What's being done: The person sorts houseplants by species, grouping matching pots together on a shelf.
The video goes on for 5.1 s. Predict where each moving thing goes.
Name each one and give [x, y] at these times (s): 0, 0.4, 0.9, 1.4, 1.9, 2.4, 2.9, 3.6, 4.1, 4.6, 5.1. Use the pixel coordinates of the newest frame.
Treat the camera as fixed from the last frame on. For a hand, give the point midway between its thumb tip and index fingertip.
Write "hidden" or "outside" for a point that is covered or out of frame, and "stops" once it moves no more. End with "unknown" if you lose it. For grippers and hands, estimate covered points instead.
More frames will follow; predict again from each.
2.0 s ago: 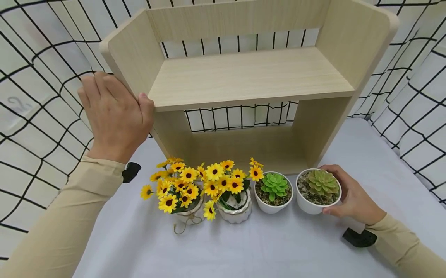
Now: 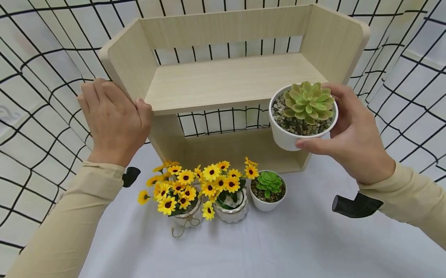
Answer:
olive-green succulent in white pot: [303, 116] [310, 79] [293, 45] [275, 35] [261, 43] [264, 46] stops
right hand: [296, 119] [302, 80] [287, 41] [267, 30] [253, 35] [257, 36] [267, 44] [288, 88] [276, 146] [267, 169] [262, 183]

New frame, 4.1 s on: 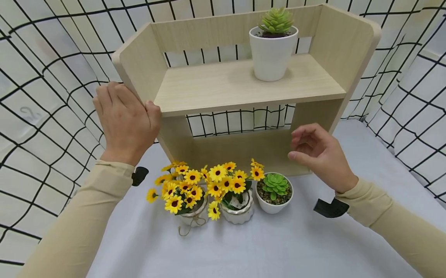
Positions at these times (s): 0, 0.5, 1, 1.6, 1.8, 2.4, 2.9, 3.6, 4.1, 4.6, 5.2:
bright green succulent in white pot: [274, 192] [274, 192] [274, 192] [274, 192] [274, 193] [274, 192] [275, 190] [280, 181] [276, 172] [272, 154] [264, 122]
right hand: [282, 147] [274, 171] [268, 185] [266, 191] [266, 190] [267, 190] [268, 188] [274, 179] [271, 170] [268, 151] [262, 117]

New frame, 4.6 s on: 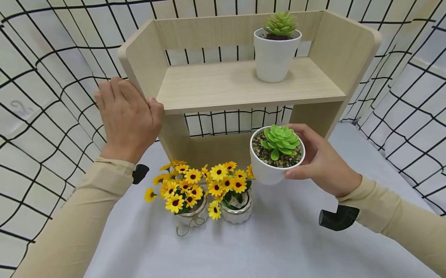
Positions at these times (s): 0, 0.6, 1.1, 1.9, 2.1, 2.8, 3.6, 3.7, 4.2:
bright green succulent in white pot: [277, 154] [271, 122] [261, 89] [222, 51] [219, 49] [213, 54] stops
right hand: [272, 151] [267, 117] [258, 84] [218, 42] [214, 40] [205, 45] [206, 49] [208, 50] [218, 62]

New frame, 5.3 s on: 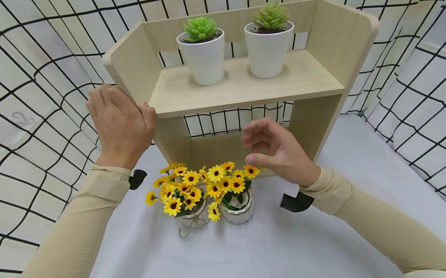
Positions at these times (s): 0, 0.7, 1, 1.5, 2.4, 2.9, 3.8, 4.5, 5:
yellow flowers in scalloped white pot: [234, 193] [234, 193] [234, 193] [234, 193] [234, 193] [235, 193] [236, 190] [249, 175] [257, 159]
right hand: [236, 145] [260, 167] [253, 178] [240, 195] [233, 198] [233, 197] [235, 196] [248, 181] [254, 168]

